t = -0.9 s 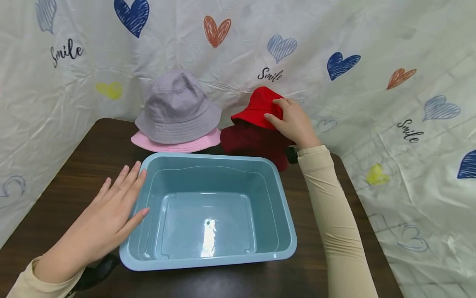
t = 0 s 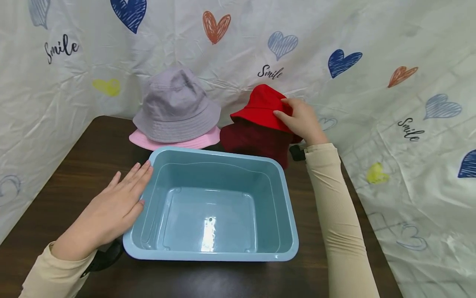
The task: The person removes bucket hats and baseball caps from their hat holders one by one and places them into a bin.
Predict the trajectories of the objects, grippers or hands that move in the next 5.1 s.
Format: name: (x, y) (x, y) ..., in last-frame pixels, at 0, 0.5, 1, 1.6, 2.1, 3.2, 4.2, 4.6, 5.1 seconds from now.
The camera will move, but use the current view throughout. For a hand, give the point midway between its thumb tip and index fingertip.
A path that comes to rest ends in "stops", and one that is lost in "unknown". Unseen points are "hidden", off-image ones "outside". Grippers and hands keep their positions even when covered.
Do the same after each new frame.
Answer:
right hand: (286, 106) (285, 106) (284, 106) (284, 103) (290, 99) (292, 97) (286, 95) (287, 100) (292, 95)

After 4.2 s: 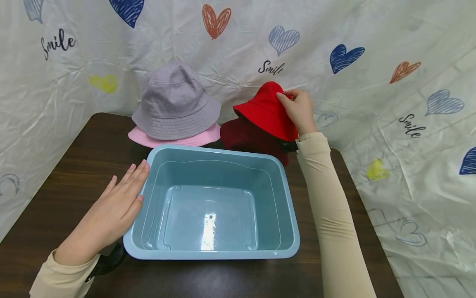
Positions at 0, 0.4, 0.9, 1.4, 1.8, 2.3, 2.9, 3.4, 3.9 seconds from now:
bright red bucket hat: (268, 111) (268, 111) (270, 109) (276, 98) (271, 103) (273, 102) (276, 99) (273, 107) (274, 105)
right hand: (287, 92) (288, 97) (293, 91) (308, 81) (298, 82) (299, 85) (302, 82) (290, 98) (292, 97)

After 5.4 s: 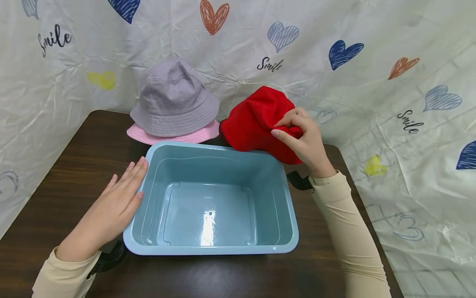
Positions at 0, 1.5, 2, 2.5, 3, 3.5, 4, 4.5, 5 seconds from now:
bright red bucket hat: (262, 123) (259, 122) (259, 133) (254, 135) (253, 137) (251, 143) (227, 167) (212, 185) (210, 194)
right hand: (281, 130) (284, 126) (267, 163) (269, 156) (262, 171) (256, 185) (240, 203) (239, 217) (225, 225)

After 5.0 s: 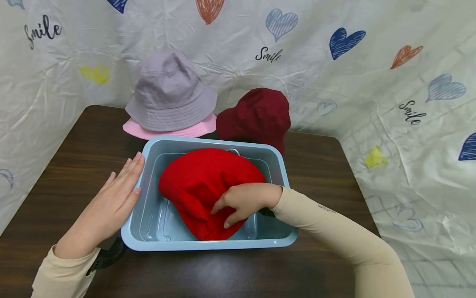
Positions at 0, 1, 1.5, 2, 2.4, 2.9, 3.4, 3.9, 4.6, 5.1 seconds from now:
bright red bucket hat: (208, 190) hidden hidden (205, 205) (206, 205) (204, 207) (203, 207) (204, 207) (208, 206) (208, 206)

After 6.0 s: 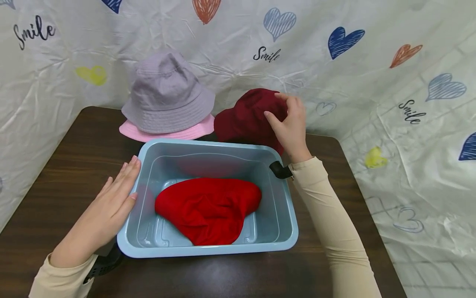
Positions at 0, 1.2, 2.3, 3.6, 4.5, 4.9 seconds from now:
maroon bucket hat: (253, 118) (253, 118) (253, 118) (255, 118) (259, 116) (263, 115)
right hand: (278, 103) (282, 104) (285, 106) (291, 103) (297, 96) (301, 91)

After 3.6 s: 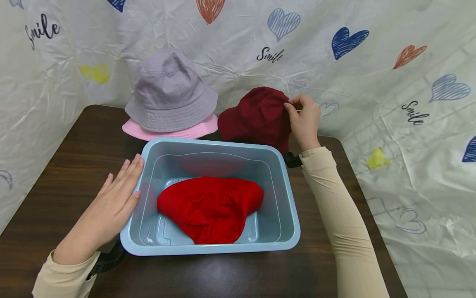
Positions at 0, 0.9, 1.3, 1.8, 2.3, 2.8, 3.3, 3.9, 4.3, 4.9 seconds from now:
maroon bucket hat: (258, 118) (262, 116) (267, 115) (268, 114) (263, 115) (260, 119) (265, 115) (275, 112) (283, 114) (286, 116)
right hand: (294, 103) (301, 96) (305, 91) (304, 89) (289, 89) (284, 93) (295, 87) (312, 87) (318, 91) (321, 96)

